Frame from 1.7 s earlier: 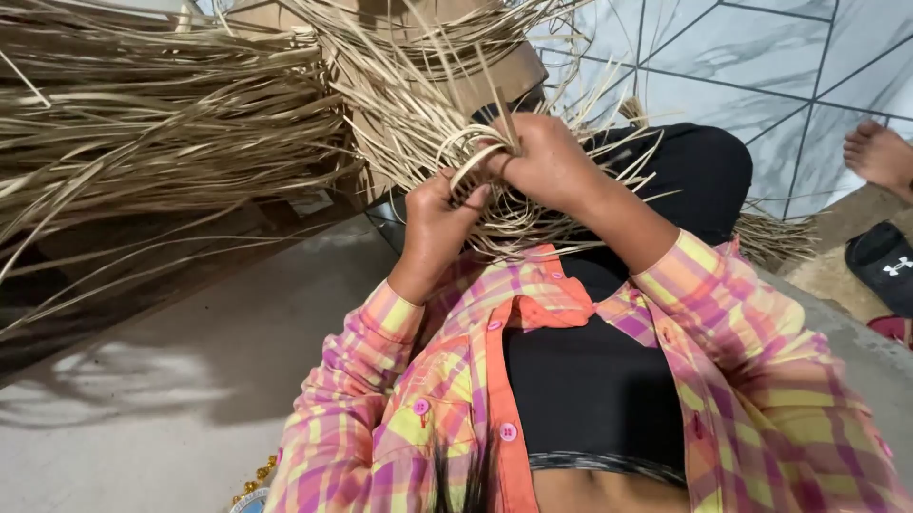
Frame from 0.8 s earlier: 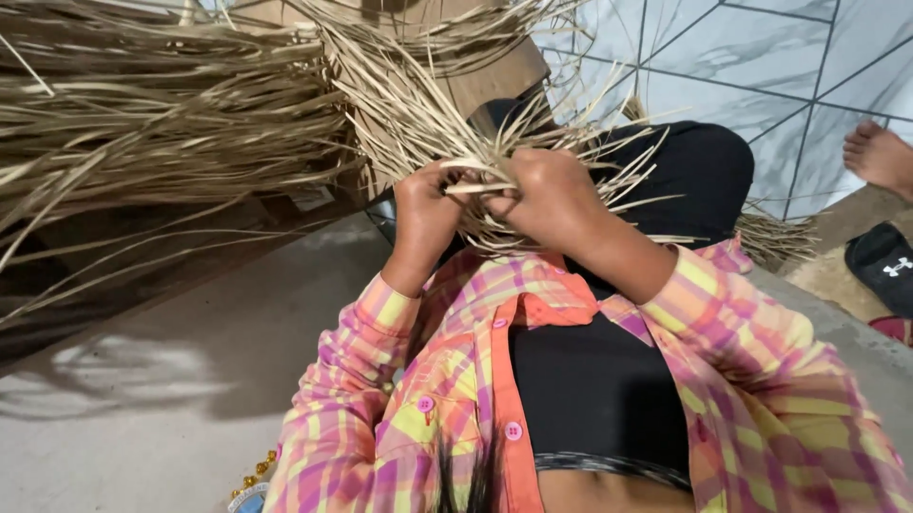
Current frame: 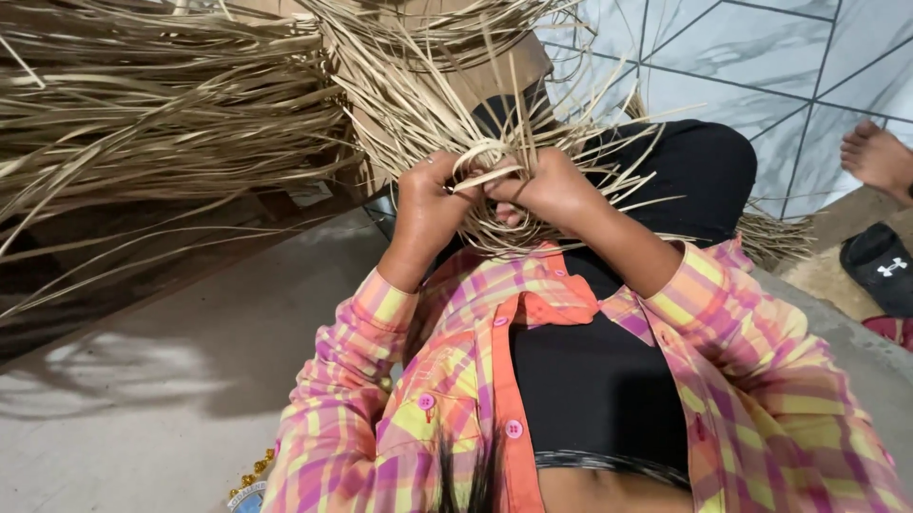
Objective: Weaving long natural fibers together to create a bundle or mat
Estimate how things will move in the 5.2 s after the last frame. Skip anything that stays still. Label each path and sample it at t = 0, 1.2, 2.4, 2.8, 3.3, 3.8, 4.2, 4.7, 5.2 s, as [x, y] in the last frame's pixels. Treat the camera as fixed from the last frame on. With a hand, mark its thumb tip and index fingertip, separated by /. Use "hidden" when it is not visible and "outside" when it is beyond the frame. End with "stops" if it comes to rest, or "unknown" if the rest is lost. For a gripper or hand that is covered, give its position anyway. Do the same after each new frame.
partly woven fiber mat: [485, 180] [482, 186] [482, 187] [483, 185] [484, 185] [483, 184] [477, 193] [479, 177] [473, 198]
left hand: [485, 177]/[480, 175] [488, 189]/[486, 182] [470, 187]/[478, 175] [472, 183]/[475, 170] [475, 181]/[469, 174] [480, 183]/[475, 189] [472, 165]/[465, 180] [475, 178]/[474, 163] [341, 85]/[343, 86]
right hand: [488, 189]/[493, 184] [488, 167]/[502, 160] [502, 197]/[505, 178] [489, 204]/[500, 221] [491, 195]/[500, 182] [495, 178]/[509, 162] [499, 220]/[495, 210] [491, 254]/[484, 238] [525, 248]/[524, 244]

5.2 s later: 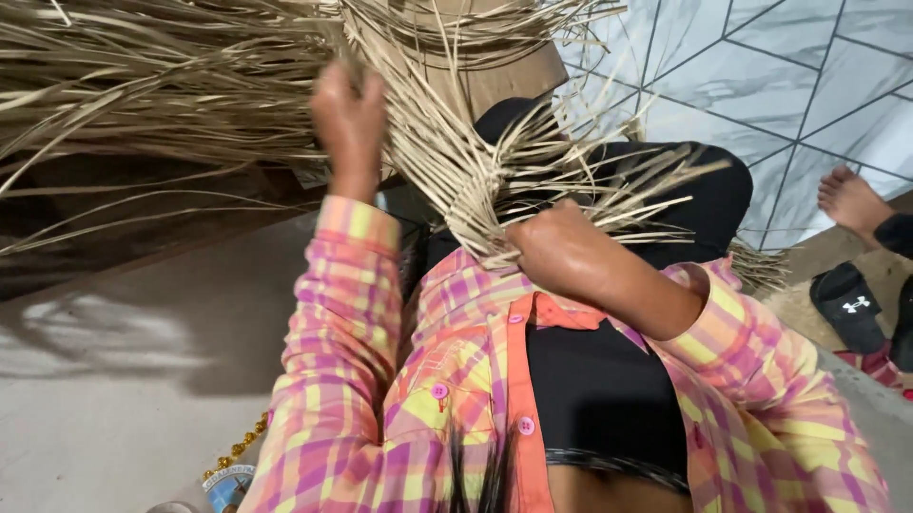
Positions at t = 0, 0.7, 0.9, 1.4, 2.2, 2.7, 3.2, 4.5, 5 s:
partly woven fiber mat: [482, 202] [502, 212] [514, 208] [517, 211] [526, 199] stops
single long fiber strand: hidden hidden hidden hidden [574, 96] [615, 86] [593, 112] [553, 216] [502, 147]
left hand: [365, 77]/[366, 79] [522, 193]/[507, 149] [537, 202]/[526, 159] [488, 146]/[474, 132] [547, 113]/[576, 59] [584, 104]/[595, 89] [581, 118]/[566, 123] [531, 141]/[552, 132] outside/[489, 6]
right hand: [530, 257]/[528, 252] [620, 141]/[648, 117] [582, 115]/[584, 87] [558, 134]/[560, 129] [589, 117]/[592, 119] [658, 86]/[659, 62] [620, 98]/[616, 98] [664, 106]/[656, 84] [610, 273]/[563, 260]

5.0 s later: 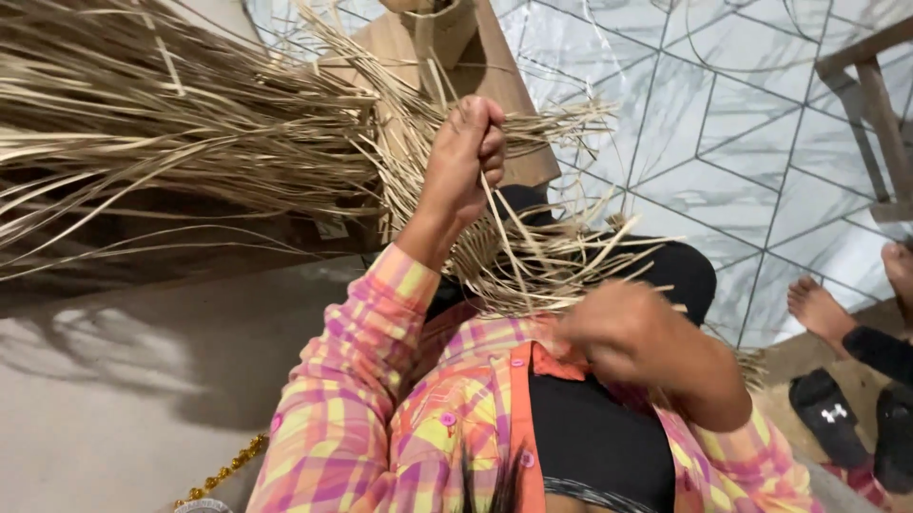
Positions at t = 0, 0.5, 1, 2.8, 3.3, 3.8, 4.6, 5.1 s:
single long fiber strand: [499, 228] [517, 246] [496, 167] [475, 260] [477, 260] [473, 268] stops
left hand: [480, 100]/[498, 120] [459, 83]/[479, 89] [449, 86]/[376, 29] [321, 143]/[329, 117] [444, 227]/[443, 227] [474, 251]/[467, 253] [473, 268]/[473, 258] [462, 257]/[465, 253]
right hand: [586, 347]/[546, 332] [611, 408]/[584, 411] [629, 245]/[629, 236] [581, 259]/[579, 261] [539, 239]/[548, 239] [523, 240]/[518, 229] [511, 246]/[511, 240] [507, 247]/[510, 246]

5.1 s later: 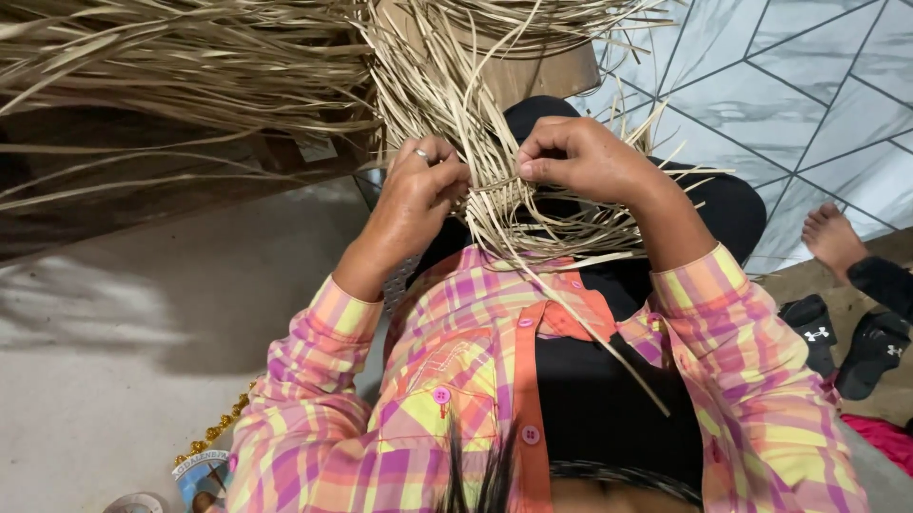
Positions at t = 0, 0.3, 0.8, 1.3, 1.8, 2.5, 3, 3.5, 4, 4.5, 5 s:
partly woven fiber mat: [492, 185] [494, 188] [495, 187] [510, 166] [509, 174] [525, 174] [526, 177] [529, 178] [521, 174] [517, 182] [514, 181]
single long fiber strand: [482, 207] [485, 206] [485, 205] [503, 187] [515, 206] [521, 203] hidden hidden hidden hidden hidden
left hand: [469, 186]/[472, 182] [474, 198]/[479, 186] [474, 201]/[474, 191] [494, 183]/[493, 171] [506, 190]/[508, 182] [504, 181]/[506, 170] [515, 184]/[515, 183] [513, 189]/[511, 181] [508, 192]/[507, 192] [504, 192]/[500, 196] [504, 194]/[499, 192]
right hand: [522, 175]/[525, 174] [521, 172]/[524, 174] [517, 172]/[523, 174] [533, 134]/[538, 135] [506, 174]/[523, 167] [562, 160]/[558, 171] [530, 188]/[527, 190] [555, 182]/[556, 165] [613, 117]/[613, 116] [504, 175]/[512, 170] [514, 216]/[520, 209]

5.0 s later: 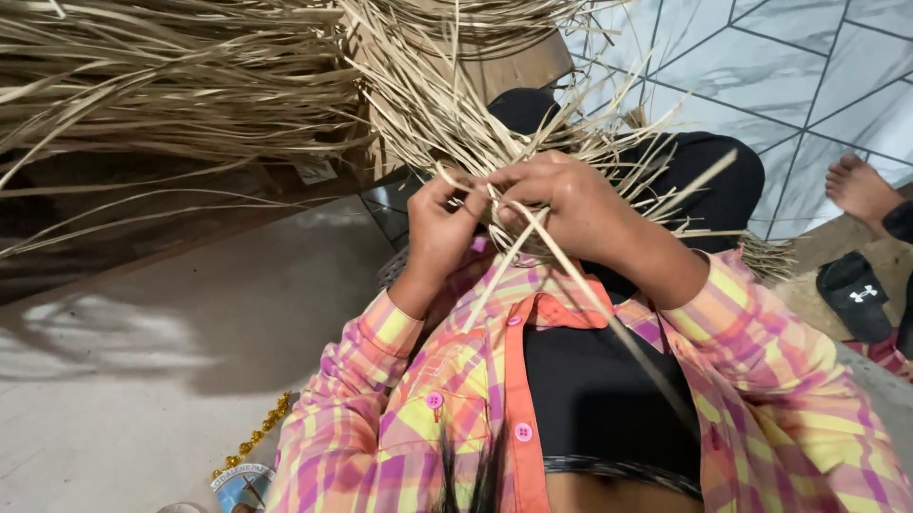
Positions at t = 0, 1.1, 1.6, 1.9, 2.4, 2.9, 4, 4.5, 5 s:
right hand: [497, 216]/[503, 209] [499, 208]/[506, 208] [528, 171]/[525, 160] [529, 169]/[529, 166] [594, 103]/[591, 101] [484, 178]/[507, 173] [501, 190]/[511, 187] [505, 195]/[514, 186] [508, 203]/[510, 194]

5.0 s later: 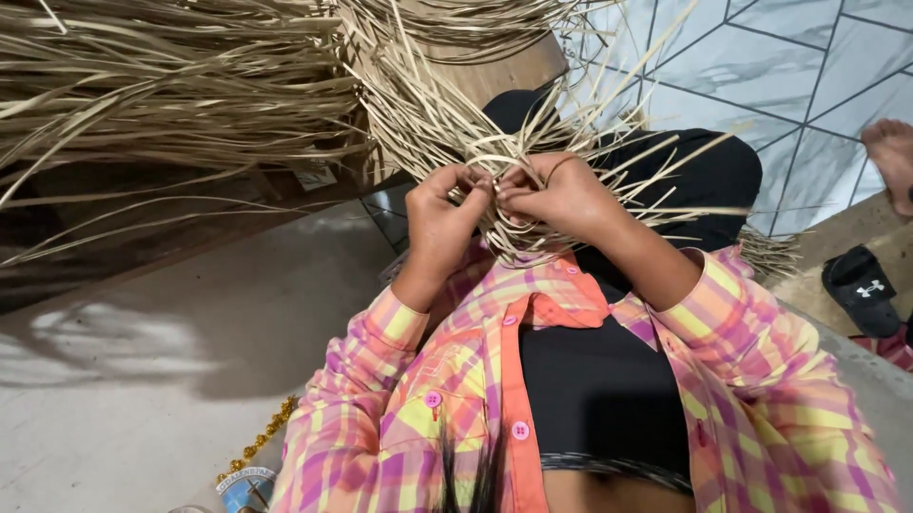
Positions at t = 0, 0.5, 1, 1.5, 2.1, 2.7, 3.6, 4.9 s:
right hand: [504, 203]/[505, 195] [525, 145]/[536, 129] [505, 159]/[507, 143] [498, 203]/[512, 195] [509, 210]/[519, 201] [510, 206]/[504, 205] [493, 177]/[506, 172] [513, 217]/[511, 208]

